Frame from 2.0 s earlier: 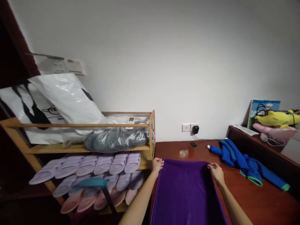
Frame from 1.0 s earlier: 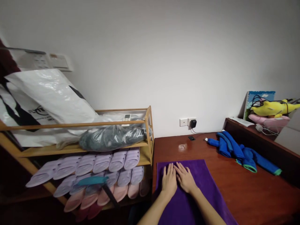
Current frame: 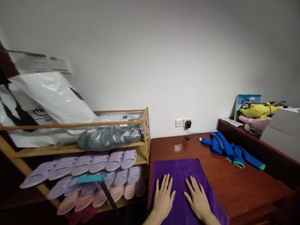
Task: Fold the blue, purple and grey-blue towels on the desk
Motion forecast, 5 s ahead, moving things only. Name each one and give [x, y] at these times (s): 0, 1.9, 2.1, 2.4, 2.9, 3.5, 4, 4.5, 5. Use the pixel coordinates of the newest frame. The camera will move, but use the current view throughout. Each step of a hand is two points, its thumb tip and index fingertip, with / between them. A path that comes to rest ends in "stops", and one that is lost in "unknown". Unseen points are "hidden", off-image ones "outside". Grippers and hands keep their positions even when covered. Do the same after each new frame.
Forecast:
purple towel: [182, 191] [185, 212] [186, 213] [186, 212] [185, 210] [180, 192] [180, 190] [179, 194] [178, 195]
left hand: [174, 195]/[172, 181] [171, 224]/[171, 202] outside/[171, 203] unknown

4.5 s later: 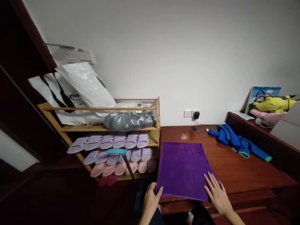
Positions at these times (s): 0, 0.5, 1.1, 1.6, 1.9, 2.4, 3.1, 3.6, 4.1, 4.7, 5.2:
purple towel: [184, 168] [184, 168] [184, 168] [185, 168] [184, 164] [181, 150] [178, 141] stops
blue towel with green trim: [249, 148] [249, 148] [249, 148] [249, 148] [249, 148] [249, 148] [249, 148] [249, 148] [249, 148] [248, 151] [234, 160]
left hand: [161, 186]/[159, 185] [158, 186]/[156, 187] [160, 189]/[157, 195] [173, 185]/[174, 172] [175, 180]/[174, 168] [174, 166]/[173, 157] [172, 160]/[170, 153] [171, 158]/[170, 150] [169, 157]/[169, 147] stops
right hand: [205, 189]/[204, 175] [205, 189]/[204, 176] [205, 189]/[204, 175] [197, 184]/[200, 172] [194, 179]/[197, 167] [191, 164]/[194, 156] [190, 159]/[191, 152] [199, 157]/[199, 152] [234, 156]/[236, 155] [243, 163]/[242, 166] [225, 170]/[225, 169]

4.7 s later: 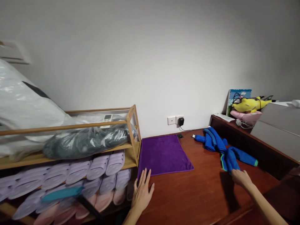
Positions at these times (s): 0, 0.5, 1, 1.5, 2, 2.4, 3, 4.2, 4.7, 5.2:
blue towel with green trim: [236, 157] [225, 172] [192, 204] [178, 210] [169, 203] [168, 205] [172, 209] outside outside [187, 223]
left hand: [150, 183]/[150, 170] [150, 184]/[150, 172] [167, 203]/[166, 195] [151, 222]/[154, 205] outside [155, 220]/[163, 201] outside/[165, 211] outside outside/[159, 209] outside/[159, 211]
right hand: [233, 172]/[234, 175] [218, 187]/[217, 185] [180, 200]/[180, 196] [213, 211]/[203, 191] [188, 175]/[180, 165] [186, 182]/[186, 172] outside/[174, 224] [204, 217]/[197, 201] outside/[170, 215] [227, 204]/[215, 192]

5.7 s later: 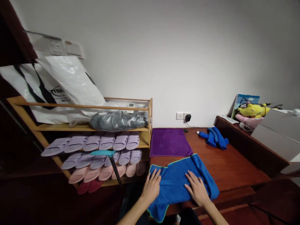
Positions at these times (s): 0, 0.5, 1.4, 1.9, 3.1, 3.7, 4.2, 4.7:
blue towel with green trim: [180, 181] [183, 182] [186, 179] [187, 183] [189, 175] [185, 163] [183, 159] [186, 163]
left hand: [158, 184]/[162, 175] [154, 179]/[159, 176] [154, 164]/[150, 168] [153, 157]/[151, 161] [149, 150]/[148, 153] [149, 145]/[148, 147] [153, 148]/[152, 145] [161, 167]/[163, 157]
right hand: [188, 185]/[186, 173] [224, 181]/[222, 173] [222, 165]/[222, 164] [222, 165]/[222, 164] [222, 156]/[221, 154] [217, 147]/[217, 148] [206, 145]/[207, 144] [194, 162]/[194, 154]

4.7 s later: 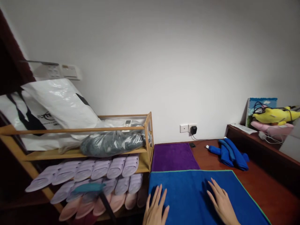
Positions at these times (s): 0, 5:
blue towel with green trim: [197, 199] outside
left hand: [164, 205]/[167, 190] [175, 158]/[175, 155]
right hand: [208, 195]/[207, 182] outside

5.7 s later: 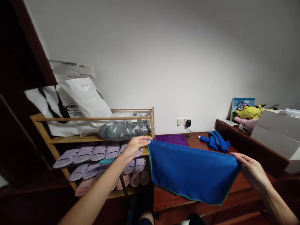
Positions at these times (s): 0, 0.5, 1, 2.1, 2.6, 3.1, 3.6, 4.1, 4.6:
blue towel with green trim: [192, 173] [187, 164] [186, 167] [192, 180] [186, 179] [183, 174] [182, 171] [181, 172] [183, 175]
left hand: [151, 142]/[152, 140] [150, 140]/[151, 138] [148, 141]/[149, 139] [149, 153]/[147, 157] [159, 149]/[157, 151] [159, 149]/[157, 148] [171, 155]/[173, 150] [168, 159]/[166, 152] [168, 162]/[166, 155]
right hand: [235, 156]/[232, 154] [230, 154]/[229, 151] [227, 154]/[226, 152] [236, 155]/[235, 154] [211, 151]/[213, 156] unknown

